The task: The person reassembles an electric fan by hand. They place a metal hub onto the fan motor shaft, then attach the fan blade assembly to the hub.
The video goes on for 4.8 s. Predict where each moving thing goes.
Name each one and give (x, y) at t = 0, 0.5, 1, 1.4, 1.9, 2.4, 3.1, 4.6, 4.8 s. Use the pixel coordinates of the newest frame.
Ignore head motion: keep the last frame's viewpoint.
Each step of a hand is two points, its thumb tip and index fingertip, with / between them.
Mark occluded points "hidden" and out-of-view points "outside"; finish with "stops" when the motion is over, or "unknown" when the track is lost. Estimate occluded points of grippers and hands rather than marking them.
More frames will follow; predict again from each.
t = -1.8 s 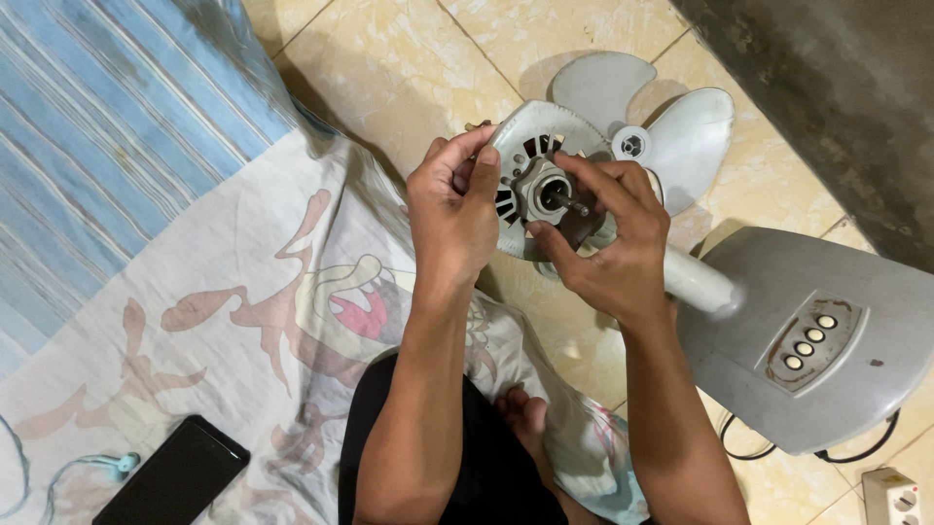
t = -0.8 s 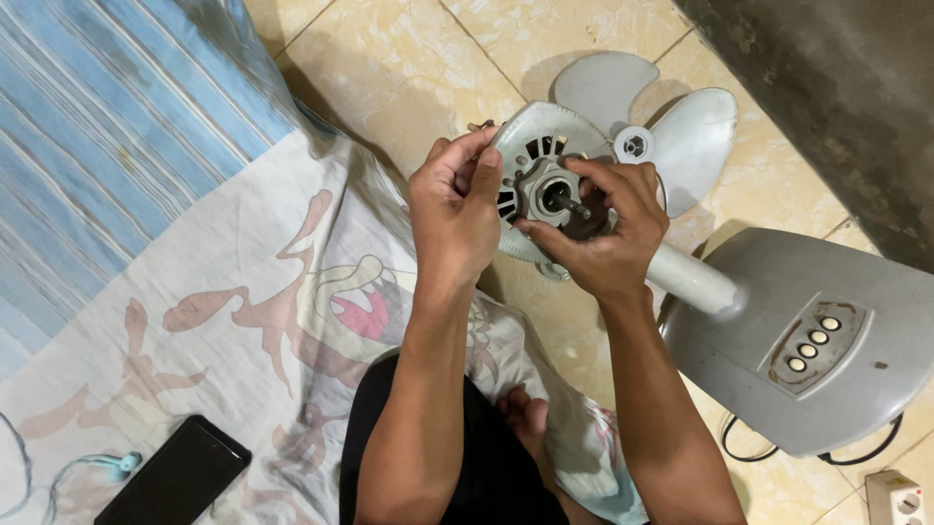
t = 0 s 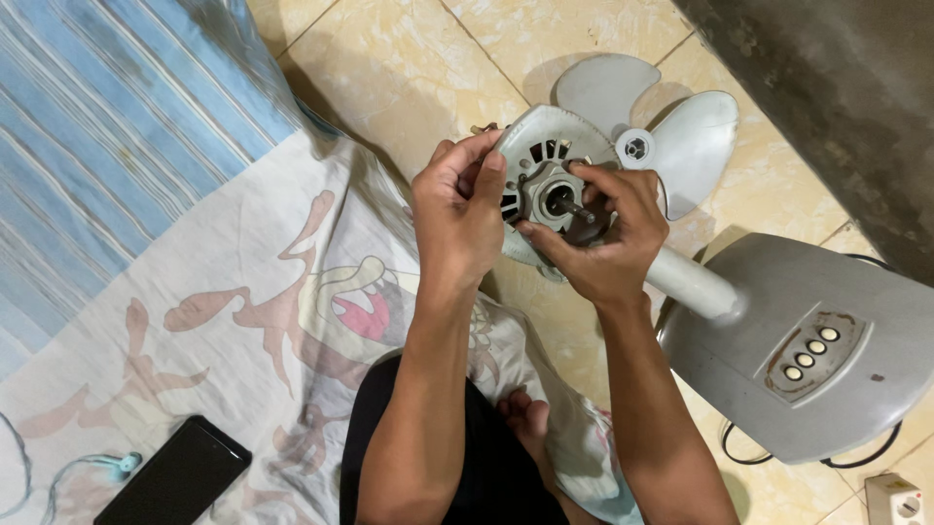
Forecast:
grey fan body with motor head and base: (698, 289) (720, 294) (701, 286) (697, 285) (698, 286) (698, 288) (693, 294) (732, 321) (661, 276)
round grey hub nut: (555, 197) (556, 197) (552, 195) (553, 195) (553, 195) (554, 197) (554, 197) (512, 204) (510, 203)
left hand: (502, 153)/(505, 137) (505, 154)/(509, 134) (502, 151)/(505, 134) (500, 152)/(504, 133) (502, 151)/(505, 134) (504, 153)/(504, 136) (504, 153)/(506, 137) (463, 157)/(465, 148) (457, 161)/(461, 150)
right hand: (518, 222)/(577, 163) (541, 247)/(555, 163) (529, 227)/(570, 165) (527, 225)/(572, 165) (526, 226)/(574, 169) (528, 223)/(577, 169) (525, 222)/(576, 169) (735, 277)/(696, 210) (670, 215)/(690, 164)

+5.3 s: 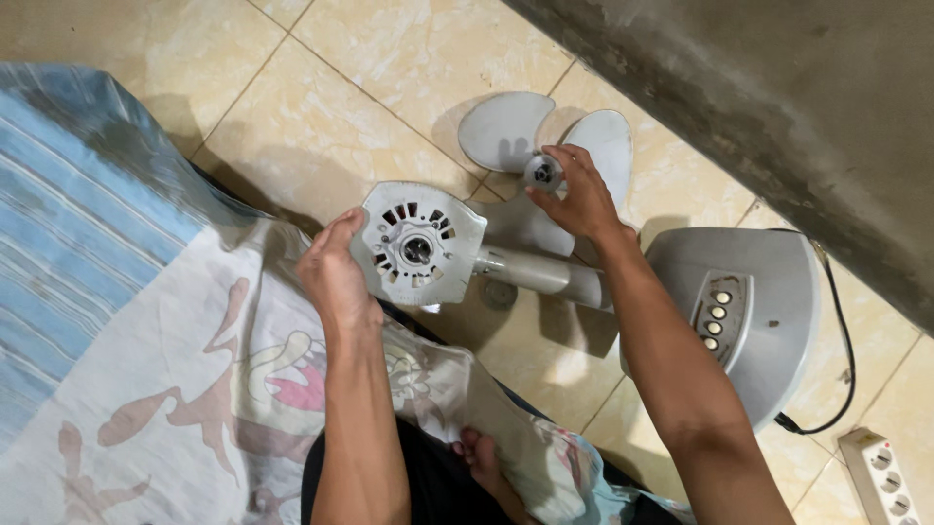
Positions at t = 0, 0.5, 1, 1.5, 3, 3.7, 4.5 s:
grey fan body with motor head and base: (576, 283) (572, 276) (574, 277) (588, 287) (679, 316) (676, 261) (676, 281)
grey three-blade fan propeller: (543, 174) (542, 171) (547, 163) (588, 129) (500, 225) (529, 227) (575, 235)
left hand: (351, 219)/(356, 208) (357, 218)/(358, 208) (367, 220)/(365, 211) (372, 217)/(370, 209) (369, 212)/(383, 199) (380, 216)/(397, 204) (377, 216)/(389, 206)
right hand: (530, 195)/(545, 149) (532, 200)/(538, 151) (545, 194)/(545, 144) (582, 152)/(590, 86) (508, 239)/(483, 219) (527, 208)/(514, 184) (555, 214)/(558, 183)

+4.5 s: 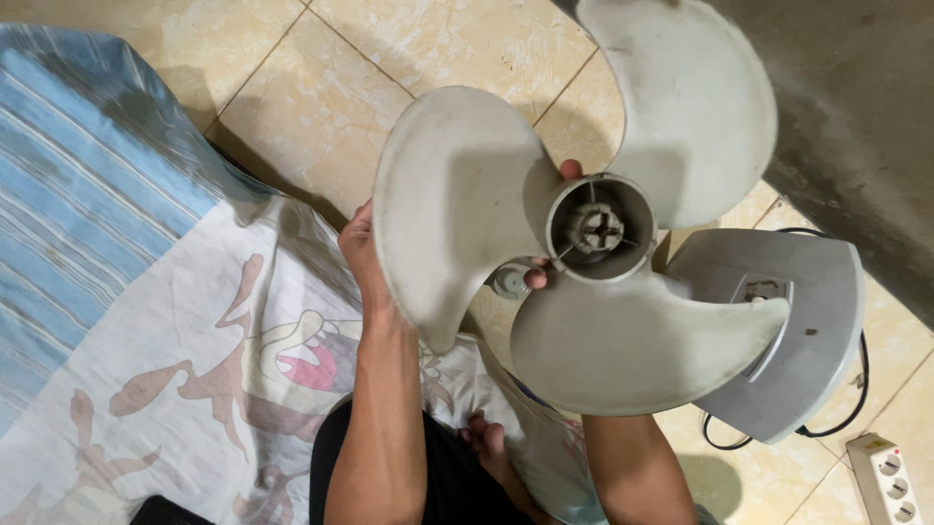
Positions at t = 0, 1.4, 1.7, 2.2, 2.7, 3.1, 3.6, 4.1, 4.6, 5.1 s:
grey fan body with motor head and base: (700, 277) (708, 310) (706, 313) (685, 308) (685, 308) (674, 303) (673, 302) (669, 300) (673, 298) (663, 298)
grey three-blade fan propeller: (598, 227) (600, 178) (593, 178) (557, 194) (551, 198) (528, 205) (541, 200) (512, 215) (516, 207) (502, 218)
left hand: (397, 204)/(409, 193) (400, 198)/(400, 192) (399, 201)/(399, 192) (408, 206)/(416, 178) (435, 210)/(445, 186) (441, 207)/(426, 177) (435, 207)/(445, 186) (433, 201)/(436, 186) (438, 218)/(433, 194) (420, 191)/(428, 170)
right hand: (579, 205)/(582, 174) (576, 218)/(654, 131) (565, 217)/(627, 138) (531, 235)/(587, 157) (530, 240)/(568, 167) (508, 246)/(542, 177) (519, 242)/(555, 174) (504, 253)/(525, 188) (502, 248)/(532, 182) (491, 256)/(509, 195)

